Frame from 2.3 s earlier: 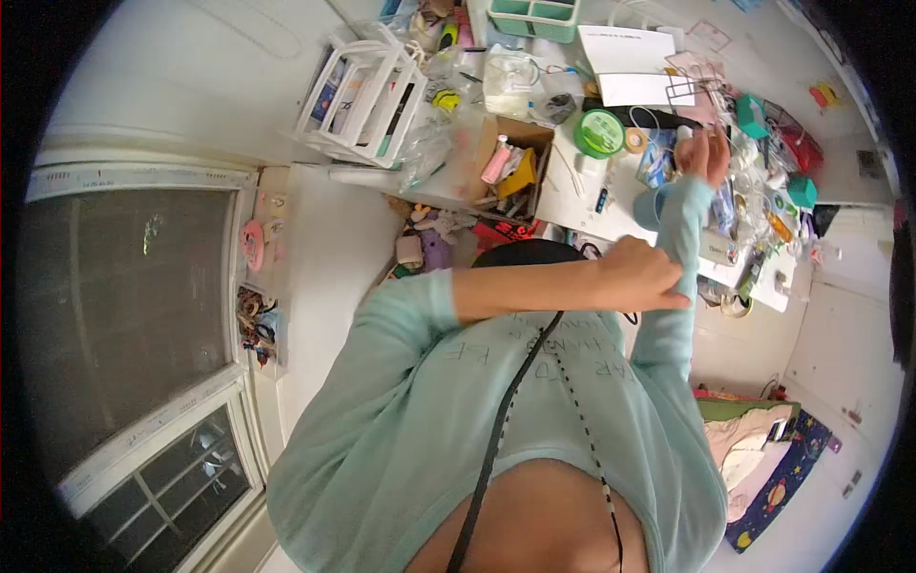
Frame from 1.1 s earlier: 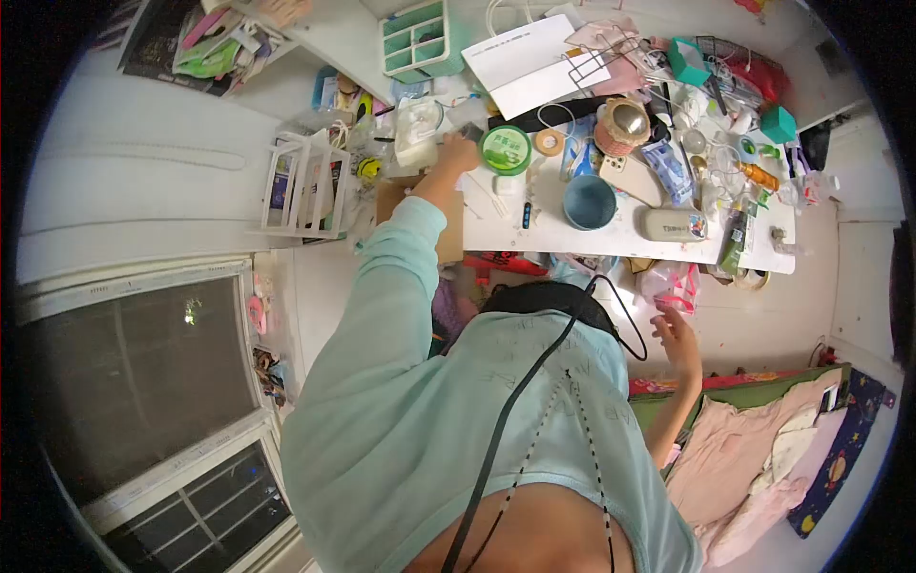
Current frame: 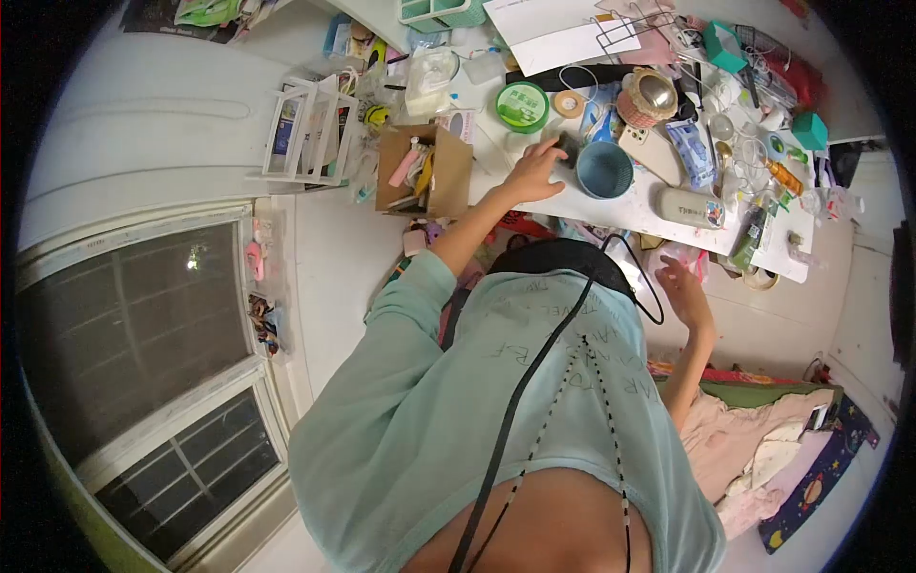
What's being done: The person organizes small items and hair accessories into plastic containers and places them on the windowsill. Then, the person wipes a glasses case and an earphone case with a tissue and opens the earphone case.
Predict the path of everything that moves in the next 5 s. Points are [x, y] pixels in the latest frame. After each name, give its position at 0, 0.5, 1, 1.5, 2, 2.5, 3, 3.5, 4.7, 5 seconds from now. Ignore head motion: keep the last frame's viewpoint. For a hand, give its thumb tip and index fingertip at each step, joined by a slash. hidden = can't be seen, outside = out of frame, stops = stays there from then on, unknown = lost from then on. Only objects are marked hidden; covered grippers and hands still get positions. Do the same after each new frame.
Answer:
white plastic clothes hanger: [482, 132] [479, 125] [480, 122] [454, 109] [483, 70] [441, 88] [417, 112] [476, 113] [476, 100] [477, 101]
left hand: [560, 181]/[561, 154] [503, 152]/[497, 140] [505, 147]/[490, 135] [484, 133]/[468, 117] [532, 147]/[513, 109] [533, 130]/[500, 101] [511, 126]/[478, 108] [504, 174]/[490, 141] [508, 147]/[474, 116] [515, 168]/[475, 128]
right hand: [660, 273]/[663, 258] [649, 310]/[658, 297] [656, 315]/[664, 304] [653, 289]/[662, 277] [645, 278]/[655, 266] [638, 283]/[648, 271] [631, 285]/[642, 272] [629, 289]/[640, 277] [661, 297]/[661, 305] [667, 291]/[667, 294]

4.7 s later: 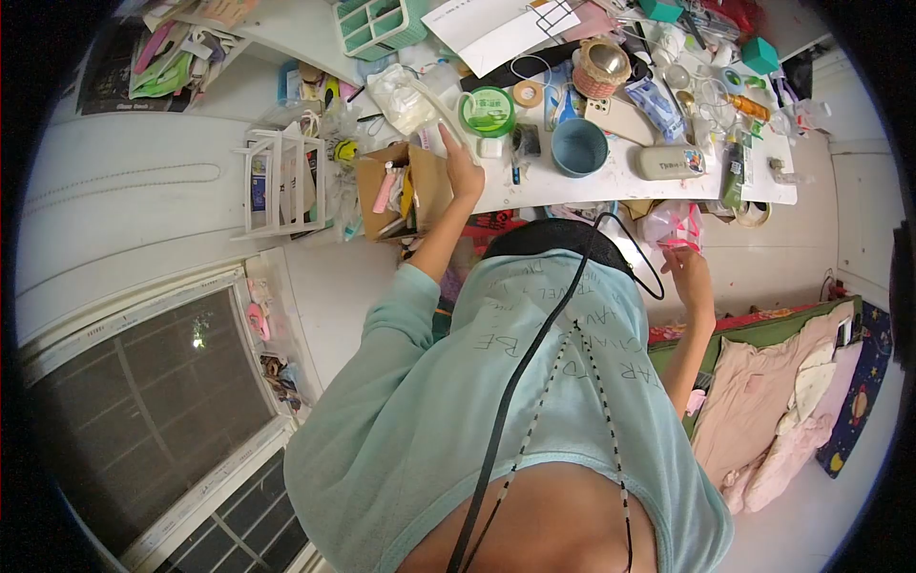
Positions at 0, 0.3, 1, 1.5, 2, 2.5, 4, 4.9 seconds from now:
white plastic clothes hanger: [438, 110] [439, 111] [442, 102] [466, 110] stops
white tissue: hidden hidden [710, 133] [710, 133] [714, 116] [725, 153] [706, 168] [653, 169]
left hand: [480, 149]/[440, 127] [492, 167]/[444, 138] [507, 154]/[465, 126] [506, 161]/[479, 132] [614, 133]/[605, 106] [718, 141]/[709, 136] [665, 142]/[666, 144] [621, 158]/[608, 121]
right hand: [667, 253]/[668, 262] [671, 246]/[672, 250] [701, 233]/[713, 217] [716, 193]/[722, 189] [719, 124]/[717, 127] [741, 148]/[741, 151] [731, 133]/[717, 118] [665, 148]/[630, 151]

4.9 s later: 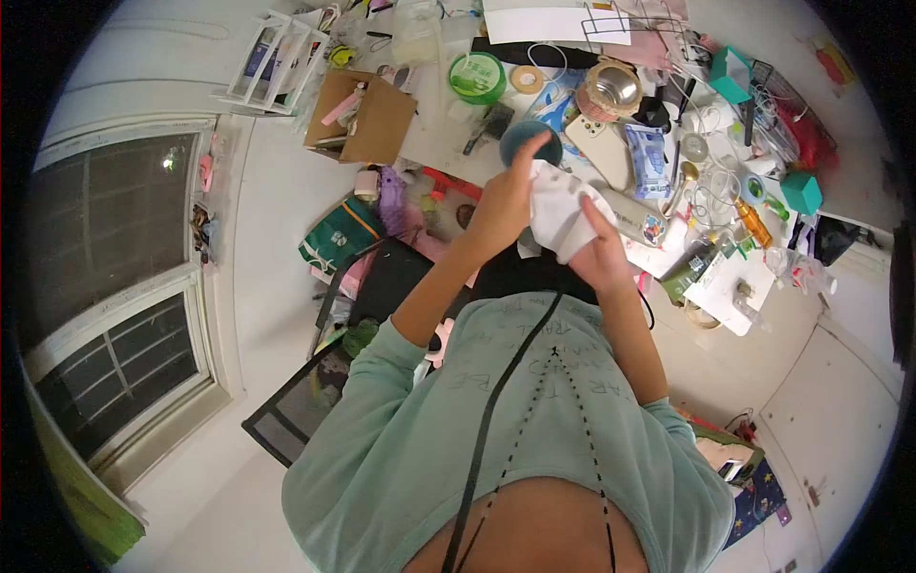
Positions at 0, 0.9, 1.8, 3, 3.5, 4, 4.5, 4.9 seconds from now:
white tissue: [564, 209] [618, 193] [642, 229] [686, 230] [664, 254] [651, 275] [667, 275] [622, 260]
small white square case: [461, 112] [461, 112] [605, 212] [658, 279] [633, 255] [633, 269] [632, 285] [491, 217]
left hand: [539, 181]/[543, 139] [467, 125]/[441, 94] [603, 243]/[620, 203] [639, 306]/[680, 284] [630, 295]/[668, 257] [618, 293]/[663, 252] [623, 310]/[632, 270] [492, 242]/[457, 195]
right hand: [591, 196]/[557, 179] [666, 217]/[638, 186] [730, 301]/[652, 190] [728, 245]/[680, 214] [661, 285]/[653, 229] [660, 265]/[633, 242] [712, 264]/[649, 223] [677, 263]/[636, 230]

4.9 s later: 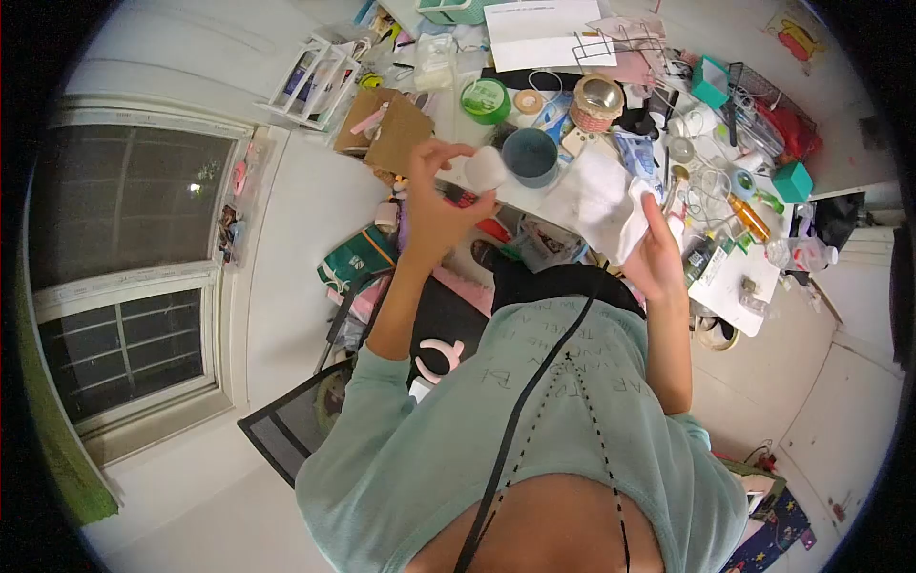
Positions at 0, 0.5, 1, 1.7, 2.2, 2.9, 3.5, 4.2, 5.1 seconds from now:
white tissue: [601, 201] [543, 184] [527, 176] [597, 253] [686, 296] [699, 253] [612, 206] [659, 223] [695, 232]
small white square case: [484, 169] [448, 150] hidden hidden hidden hidden hidden hidden hidden
beige glasses case with cartoon sticker: hidden hidden [625, 216] [625, 216] [625, 216] [632, 219] [634, 218] [626, 219] [654, 233]
left hand: [485, 190]/[455, 147] [467, 188]/[474, 162] [356, 134]/[341, 110] [488, 170]/[492, 152] [480, 184]/[487, 160] [601, 224]/[616, 186] [602, 228]/[606, 186] [600, 232]/[608, 187] [630, 234]/[631, 189]
right hand: [651, 196]/[611, 178] [578, 189]/[550, 183] [551, 184]/[543, 174] [611, 273]/[613, 255] [701, 322]/[701, 300] [688, 272]/[697, 261] [605, 236]/[606, 213] [648, 251]/[657, 229] [699, 252]/[700, 233]

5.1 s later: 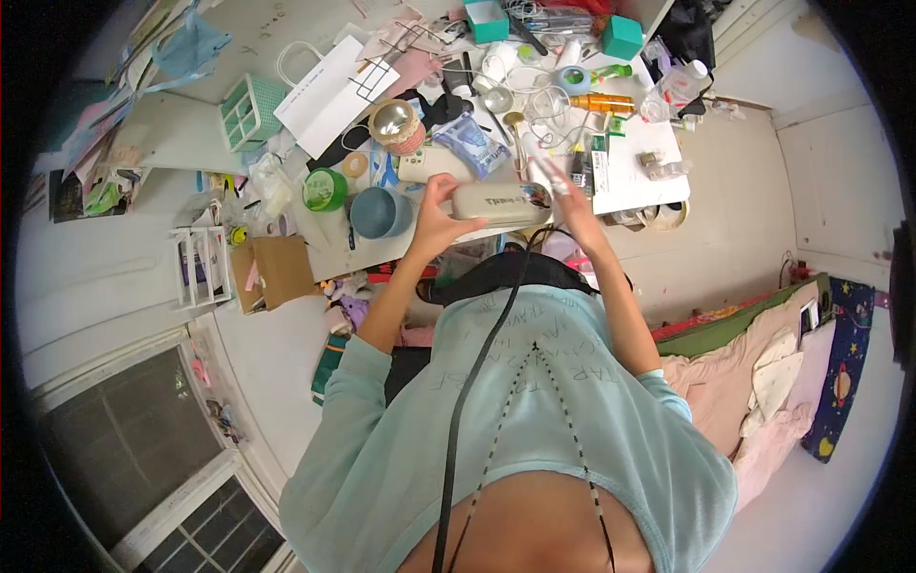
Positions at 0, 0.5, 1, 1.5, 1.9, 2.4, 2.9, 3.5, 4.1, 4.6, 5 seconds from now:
white tissue: [541, 169] [533, 177] [438, 141] [401, 137] [382, 260] [444, 266] [597, 200] [653, 251] [625, 194] [504, 179] [489, 200]
beige glasses case with cartoon sticker: [502, 202] [487, 176] [474, 209] [404, 167] [393, 194] [380, 241] [462, 217] stops
white earphone case: [540, 174] [540, 174] [540, 174] [540, 174] [540, 174] [540, 174] [540, 174] [540, 174] [534, 168] [484, 178] [434, 166]
left hand: [482, 221]/[456, 184] [491, 180]/[471, 151] [463, 218]/[466, 182] [369, 173]/[396, 146] [352, 214]/[399, 171] [366, 243]/[377, 213] [471, 241]/[459, 192] [526, 204]/[536, 164] [537, 188]/[528, 149] [504, 200]/[473, 147] [449, 188]/[415, 144]
right hand: [556, 184]/[548, 164] [512, 177]/[508, 166] [472, 125]/[448, 144] [441, 180]/[403, 134] [428, 305]/[391, 283] [437, 258]/[438, 268] [616, 205]/[610, 197] [662, 263]/[665, 254] [636, 205]/[641, 185] [528, 205]/[496, 169] [501, 209]/[483, 179]

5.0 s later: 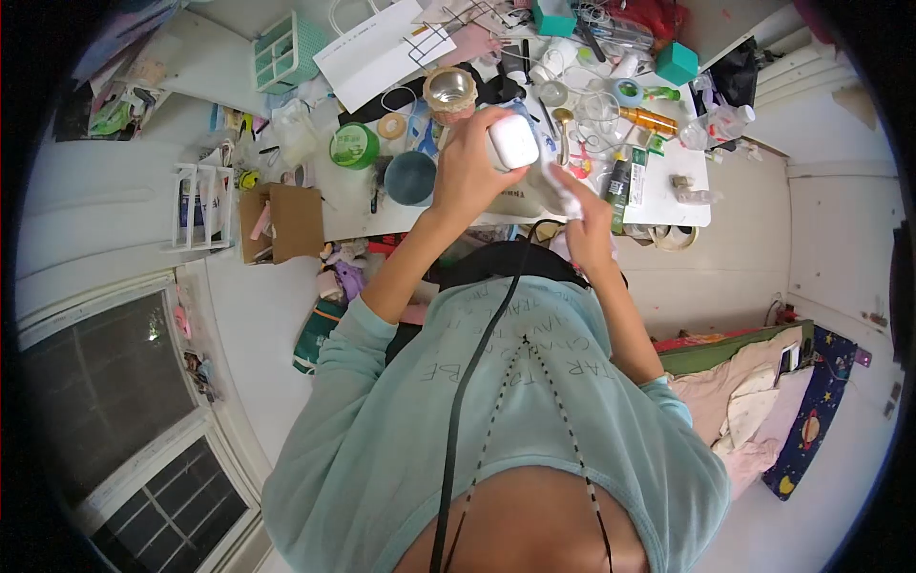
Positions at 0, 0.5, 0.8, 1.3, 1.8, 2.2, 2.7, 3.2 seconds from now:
white tissue: [558, 189] [572, 154] [615, 187] [465, 220] [523, 261] [546, 272] [535, 262] [532, 257]
white earphone case: [512, 142] [432, 159] [257, 221] [444, 176] [486, 210] [510, 220] [493, 222] [488, 221]
left hand: [522, 168]/[503, 115] [445, 178]/[413, 138] [273, 221]/[242, 217] [455, 204]/[432, 138] [499, 254]/[444, 173] [516, 255]/[488, 189] [497, 242]/[479, 208] [487, 239]/[468, 214]
right hand: [567, 201]/[558, 167] [592, 175]/[589, 151] [636, 190]/[636, 179] [459, 188]/[456, 181] [530, 209]/[507, 212] [549, 239]/[526, 221] [522, 252]/[516, 203] [526, 251]/[513, 200]

